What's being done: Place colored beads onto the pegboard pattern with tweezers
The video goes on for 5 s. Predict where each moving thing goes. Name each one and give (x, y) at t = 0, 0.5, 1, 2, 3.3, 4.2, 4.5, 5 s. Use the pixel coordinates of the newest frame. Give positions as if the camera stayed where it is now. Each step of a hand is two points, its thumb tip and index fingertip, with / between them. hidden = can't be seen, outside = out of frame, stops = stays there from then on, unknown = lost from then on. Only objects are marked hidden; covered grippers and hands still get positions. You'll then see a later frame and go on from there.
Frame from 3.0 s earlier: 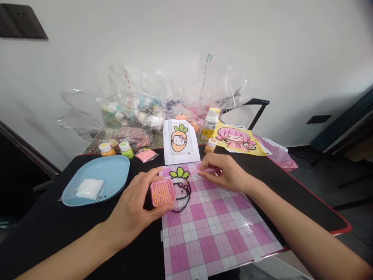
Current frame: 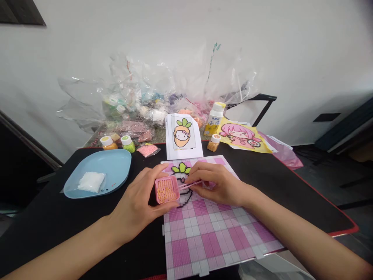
pink tweezers: (191, 184) (191, 184) (194, 181) (206, 171) (198, 177) (190, 182) (192, 179) (208, 169)
right hand: (192, 187)/(186, 187) (193, 188)/(186, 187) (194, 184)/(190, 184) (201, 174)/(204, 175) (195, 180)/(192, 178) (191, 186)/(185, 184) (193, 182)/(189, 181) (203, 171)/(204, 171)

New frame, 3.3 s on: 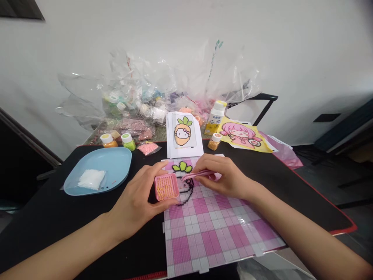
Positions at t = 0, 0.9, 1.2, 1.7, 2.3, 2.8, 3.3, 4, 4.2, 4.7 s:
pink tweezers: (198, 175) (190, 180) (193, 177) (208, 167) (207, 171) (207, 171) (207, 170) (197, 175) (192, 179) (191, 176)
right hand: (195, 179)/(193, 176) (191, 184)/(185, 182) (193, 180)/(189, 180) (203, 170)/(205, 170) (202, 173)/(205, 174) (202, 174)/(204, 174) (202, 174)/(204, 174) (196, 178)/(192, 177) (193, 182)/(187, 181) (193, 179)/(187, 178)

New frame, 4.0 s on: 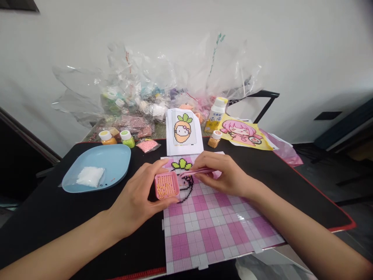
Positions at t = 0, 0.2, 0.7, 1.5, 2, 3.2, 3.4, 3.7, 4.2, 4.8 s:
pink tweezers: (197, 172) (192, 177) (191, 174) (206, 164) (208, 167) (207, 169) (208, 167) (194, 178) (193, 177) (198, 173)
left hand: (176, 197)/(169, 159) (176, 198)/(169, 161) (177, 200)/(172, 162) (173, 192)/(165, 157) (174, 189)/(161, 154) (175, 195)/(168, 158) (176, 198)/(169, 159) (177, 201)/(173, 163) stops
right hand: (196, 176)/(192, 174) (192, 179)/(186, 178) (192, 177)/(186, 175) (201, 167)/(201, 166) (203, 172)/(205, 172) (203, 173)/(203, 172) (201, 171)/(202, 171) (193, 180)/(188, 180) (193, 180)/(188, 179) (195, 176)/(193, 177)

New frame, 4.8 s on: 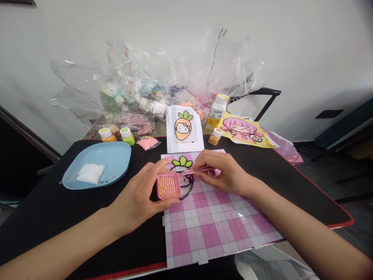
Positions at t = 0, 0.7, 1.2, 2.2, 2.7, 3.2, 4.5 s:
pink tweezers: (199, 170) (208, 167) (209, 166) (208, 167) (208, 166) (201, 165) (197, 170)
right hand: (195, 174)/(194, 174) (200, 172)/(205, 171) (202, 171)/(206, 171) (202, 171)/(204, 171) (202, 171)/(204, 171) (199, 169)/(196, 168) (194, 173)/(192, 173)

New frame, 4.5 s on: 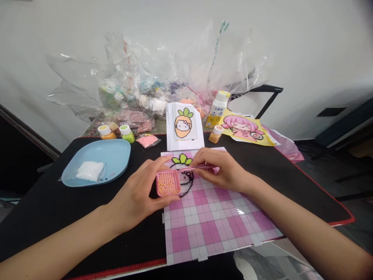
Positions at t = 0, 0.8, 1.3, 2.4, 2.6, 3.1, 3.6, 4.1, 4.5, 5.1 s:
pink tweezers: (197, 168) (209, 165) (209, 164) (209, 165) (209, 165) (209, 165) (207, 164) (194, 172) stops
right hand: (194, 170)/(192, 171) (202, 170)/(206, 169) (203, 169)/(207, 170) (203, 169)/(205, 170) (203, 169)/(205, 169) (203, 169)/(205, 169) (201, 168)/(202, 167) (193, 175)/(188, 175) stops

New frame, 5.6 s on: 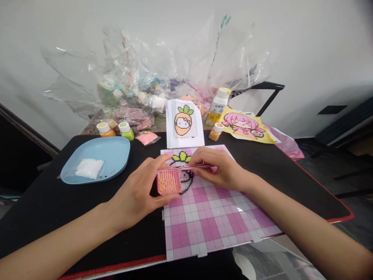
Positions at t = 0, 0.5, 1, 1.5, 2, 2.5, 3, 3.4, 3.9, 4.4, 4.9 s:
small pink bead tray: (169, 181) (167, 180) (167, 180) (167, 180) (167, 180) (153, 163) (155, 166) (155, 166) (156, 167) (158, 169) (160, 170)
pink tweezers: (196, 167) (207, 161) stops
left hand: (177, 193)/(173, 156) (175, 191)/(171, 153) (174, 192)/(170, 154) (175, 192)/(171, 154) (175, 193)/(171, 154) (163, 166)/(150, 136) (164, 170)/(152, 137) (164, 171)/(153, 139) (164, 173)/(151, 139) (167, 175)/(155, 142) (167, 178)/(157, 144)
right hand: (193, 169)/(190, 171) (201, 165)/(205, 165) stops

